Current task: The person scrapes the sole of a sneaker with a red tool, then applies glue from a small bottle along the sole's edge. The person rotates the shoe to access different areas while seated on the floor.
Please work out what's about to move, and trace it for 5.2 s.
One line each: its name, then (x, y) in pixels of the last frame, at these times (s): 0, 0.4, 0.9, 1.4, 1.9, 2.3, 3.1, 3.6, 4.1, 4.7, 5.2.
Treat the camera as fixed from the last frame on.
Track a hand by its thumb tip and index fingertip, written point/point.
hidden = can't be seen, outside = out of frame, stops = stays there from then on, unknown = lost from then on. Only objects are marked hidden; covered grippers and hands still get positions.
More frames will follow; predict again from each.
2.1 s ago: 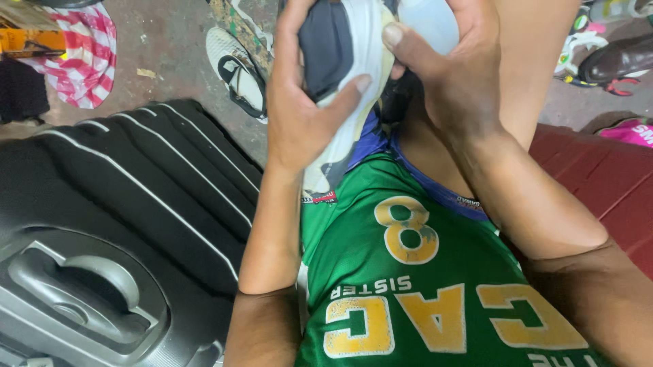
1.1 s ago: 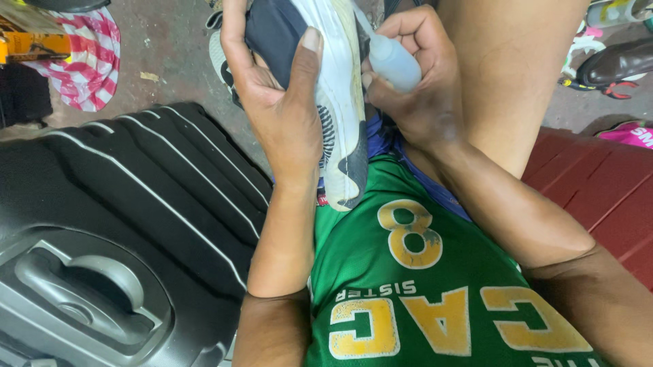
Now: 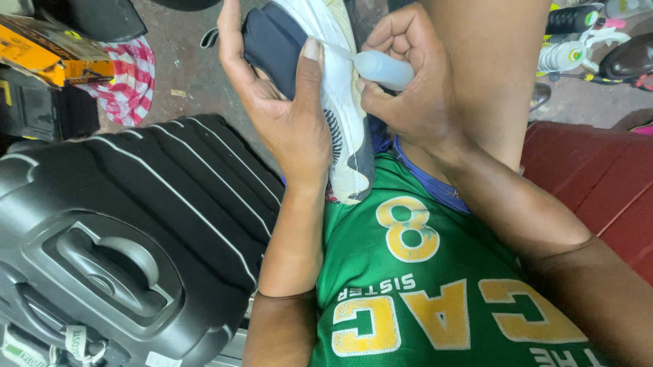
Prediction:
white and navy sneaker: (326, 82) (330, 90) (337, 89) (340, 99) (338, 95) (339, 95) (314, 102) (317, 112) (323, 115) stops
small translucent glue bottle: (384, 69) (395, 59) (406, 62) (403, 57) (402, 64) (399, 66) (464, 114) (456, 110) (441, 114) (438, 111) (450, 97)
left hand: (315, 49)/(243, 14) (315, 48)/(246, 9) (330, 52)/(261, 12) (324, 44)/(251, 20) (327, 57)/(264, 23) (329, 60)/(270, 22) (302, 55)/(256, 45) (319, 60)/(291, 60) (323, 63)/(295, 62) (327, 67)/(294, 66) (327, 69)/(298, 67)
right hand: (359, 80)/(379, 48) (368, 63)/(389, 40) (365, 52)/(390, 29) (372, 60)/(382, 44) (370, 68)/(392, 50) (369, 69)/(389, 46) (444, 135)/(454, 93) (442, 131)/(455, 89) (433, 137)/(431, 96) (431, 134)/(418, 94) (439, 132)/(428, 93)

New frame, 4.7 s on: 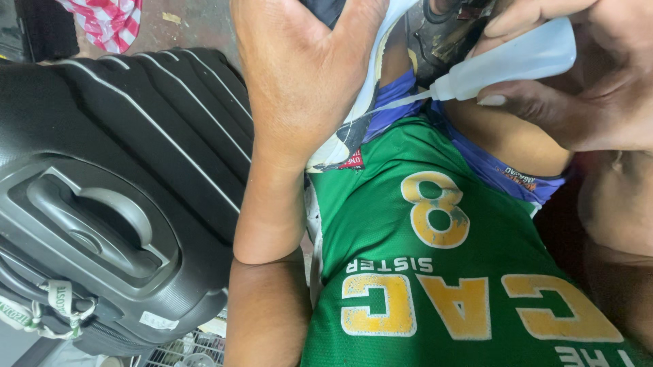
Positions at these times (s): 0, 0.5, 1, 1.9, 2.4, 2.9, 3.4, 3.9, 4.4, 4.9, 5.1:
white and navy sneaker: (362, 56) (361, 56) (350, 46) (337, 34) (339, 33) (347, 35) (322, 31) (313, 33) (331, 39) (322, 33) (322, 36)
small translucent glue bottle: (505, 61) (521, 45) (503, 28) (399, 53) (398, 48) (402, 46) (415, 39) (403, 53) (419, 46) stops
right hand: (486, 92)/(487, 34) (494, 92)/(493, 37) (490, 51)/(496, 7) (365, 70)/(387, 28) (375, 68)/(390, 45) (369, 51)/(383, 30) (381, 65)/(398, 30) (370, 92)/(389, 49) (389, 64)/(406, 44) (392, 61)/(413, 37) (394, 54)/(412, 32)

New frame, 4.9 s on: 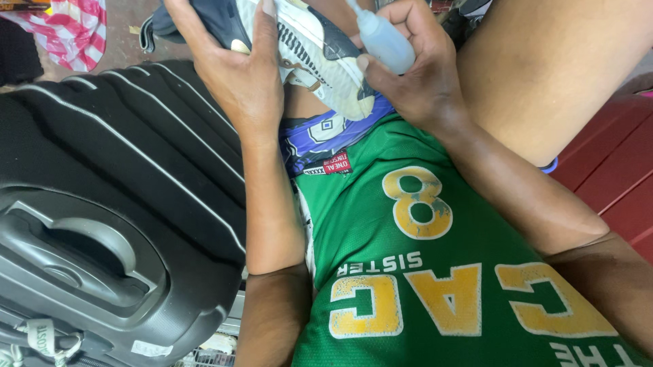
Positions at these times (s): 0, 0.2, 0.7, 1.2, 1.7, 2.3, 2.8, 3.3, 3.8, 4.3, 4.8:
white and navy sneaker: (288, 39) (288, 41) (246, 26) (243, 19) (245, 17) (248, 18) (242, 20) (256, 24) (259, 24) (249, 31) (253, 30)
small translucent glue bottle: (385, 42) (383, 40) (422, 49) (419, 63) (416, 66) (414, 71) (431, 27) (365, 16) (369, 13) (356, 28) (365, 25)
left hand: (268, 10)/outside (268, 10)/outside (220, 10)/outside (218, 6)/outside (222, 7)/outside (225, 7)/outside (226, 6)/outside (239, 16)/outside (242, 19)/outside (235, 24)/(167, 6) (233, 25)/(167, 10)
right hand: (361, 61)/(379, 36) (362, 54)/(377, 31) (408, 57)/(430, 32) (402, 74)/(429, 45) (404, 72)/(428, 48) (391, 70)/(418, 43) (410, 50)/(435, 22) (339, 35)/(349, 12) (338, 28)/(339, 7) (335, 34)/(346, 20) (344, 46)/(352, 19)

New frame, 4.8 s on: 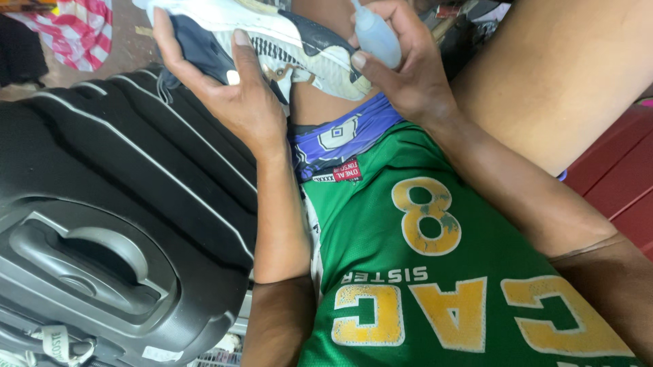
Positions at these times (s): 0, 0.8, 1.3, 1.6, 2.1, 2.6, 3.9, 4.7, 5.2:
white and navy sneaker: (260, 43) (264, 38) (267, 36) (270, 35) (253, 31) (244, 35) (250, 38) (253, 50) (253, 50)
small translucent glue bottle: (377, 38) (392, 31) (395, 31) (397, 28) (436, 67) (437, 86) (448, 44) (375, 43) (375, 44)
left hand: (239, 37)/(171, 24) (242, 34)/(171, 16) (251, 29)/(176, 9) (252, 29)/(179, 7) (232, 32)/(158, 22) (234, 43)/(143, 26) (244, 54)/(161, 30) (252, 68)/(178, 45) (252, 69)/(178, 48)
right hand: (354, 59)/(363, 31) (366, 50)/(379, 27) (375, 48)/(388, 23) (377, 46)/(388, 17) (425, 77)/(450, 53) (422, 96)/(449, 74) (435, 61)/(454, 27) (349, 55)/(362, 36) (349, 55)/(363, 38)

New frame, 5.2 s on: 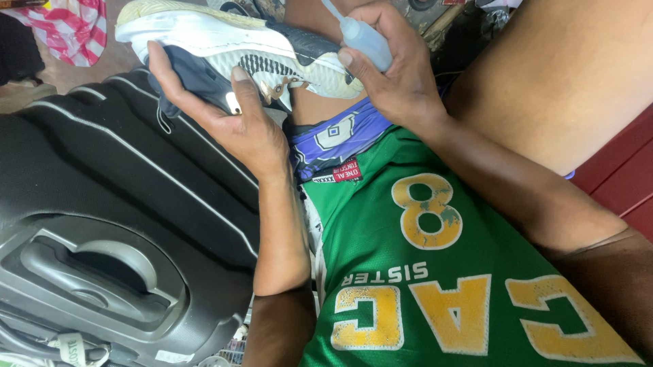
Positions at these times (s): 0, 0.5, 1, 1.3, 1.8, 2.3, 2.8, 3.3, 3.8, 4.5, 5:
white and navy sneaker: (242, 56) (245, 53) (248, 53) (252, 52) (250, 54) (246, 58) (255, 56) (255, 63) (268, 66) (283, 56) (284, 72)
small translucent glue bottle: (365, 43) (370, 38) (367, 36) (373, 43) (364, 48) (359, 49) (370, 44) (360, 55) (383, 36) (397, 45) (399, 51)
left hand: (242, 75)/(166, 60) (241, 74)/(162, 56) (246, 67)/(173, 59) (248, 67)/(172, 51) (244, 75)/(169, 55) (243, 78)/(171, 61) (245, 78)/(174, 56) (246, 80)/(173, 61) (228, 85)/(157, 29) (239, 85)/(149, 27) (243, 101)/(214, 74)
right hand: (340, 55)/(353, 37) (348, 52)/(356, 32) (366, 55)/(353, 33) (387, 46)/(359, 32) (345, 64)/(351, 39) (342, 64)/(351, 45) (349, 63)/(354, 43) (345, 66)/(355, 44) (369, 55)/(361, 24) (367, 92)/(373, 36) (379, 92)/(390, 39)

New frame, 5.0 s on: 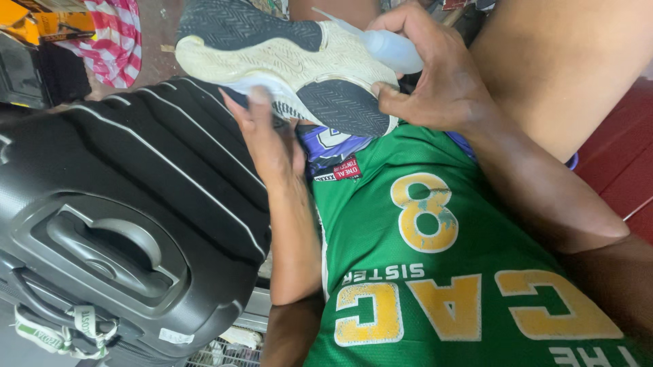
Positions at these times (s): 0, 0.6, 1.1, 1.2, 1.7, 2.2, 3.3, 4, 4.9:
white and navy sneaker: (289, 69) (283, 75) (271, 61) (266, 55) (249, 38) (237, 47) (248, 36) (261, 42) (264, 39)
small translucent glue bottle: (391, 51) (393, 60) (405, 49) (415, 49) (438, 71) (466, 50) (418, 80) (406, 85) (405, 83)
left hand: (252, 95)/(231, 73) (247, 85)/(221, 55) (230, 70)/(206, 39) (226, 65)/(203, 37) (206, 58)/(178, 26) (227, 97)/(192, 43) (206, 32)/(164, 15) (218, 29)/(178, 10) (225, 31)/(181, 12)
right hand: (373, 89)/(381, 39) (374, 94)/(381, 44) (393, 64)/(397, 34) (405, 66)/(413, 31) (423, 80)/(452, 42) (454, 59)/(481, 32) (403, 86)/(425, 53) (389, 92)/(406, 64) (389, 88)/(408, 62)

